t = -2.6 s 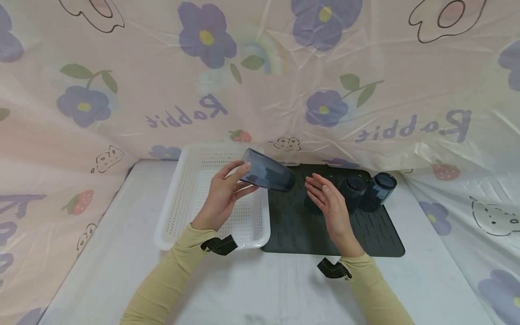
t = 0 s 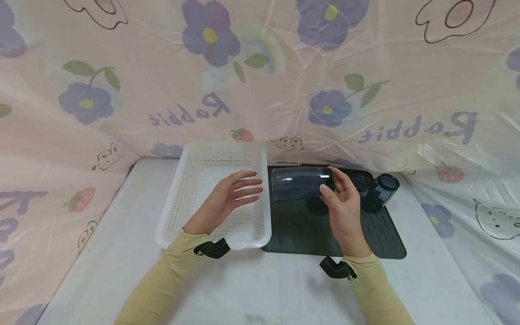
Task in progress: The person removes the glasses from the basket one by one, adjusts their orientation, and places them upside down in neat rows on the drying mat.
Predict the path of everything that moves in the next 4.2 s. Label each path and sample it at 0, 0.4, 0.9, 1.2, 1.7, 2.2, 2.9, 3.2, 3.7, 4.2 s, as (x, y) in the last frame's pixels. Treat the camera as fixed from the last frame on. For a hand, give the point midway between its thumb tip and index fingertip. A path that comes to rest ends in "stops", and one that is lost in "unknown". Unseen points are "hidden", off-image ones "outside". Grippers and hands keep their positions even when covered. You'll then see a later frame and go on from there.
dark blue translucent glass: (301, 183) (304, 184) (302, 187) (297, 190) (293, 192) (292, 192) (291, 195) stops
left hand: (253, 173) (236, 168) (231, 169) (230, 170) (229, 170) (228, 171) (228, 172) (228, 171) (225, 170) (215, 166)
right hand: (329, 176) (327, 178) (319, 180) (310, 183) (304, 183) (301, 184) (297, 186) (297, 187) (295, 186) (308, 187)

